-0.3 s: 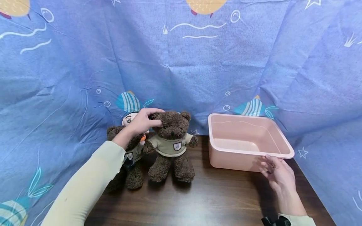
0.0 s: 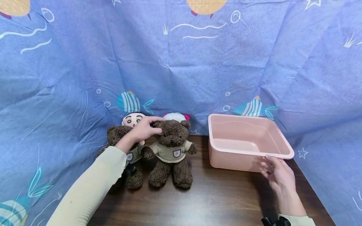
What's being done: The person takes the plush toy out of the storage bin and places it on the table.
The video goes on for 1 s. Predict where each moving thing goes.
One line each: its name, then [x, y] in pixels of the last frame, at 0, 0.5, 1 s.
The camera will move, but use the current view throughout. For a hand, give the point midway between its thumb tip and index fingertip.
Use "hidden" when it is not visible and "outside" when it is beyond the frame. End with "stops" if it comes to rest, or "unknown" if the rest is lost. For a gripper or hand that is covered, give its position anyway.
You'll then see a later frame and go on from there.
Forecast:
brown teddy bear in beige shirt: [171, 153] [172, 161] [172, 161]
left hand: [164, 126] [166, 136] [165, 136]

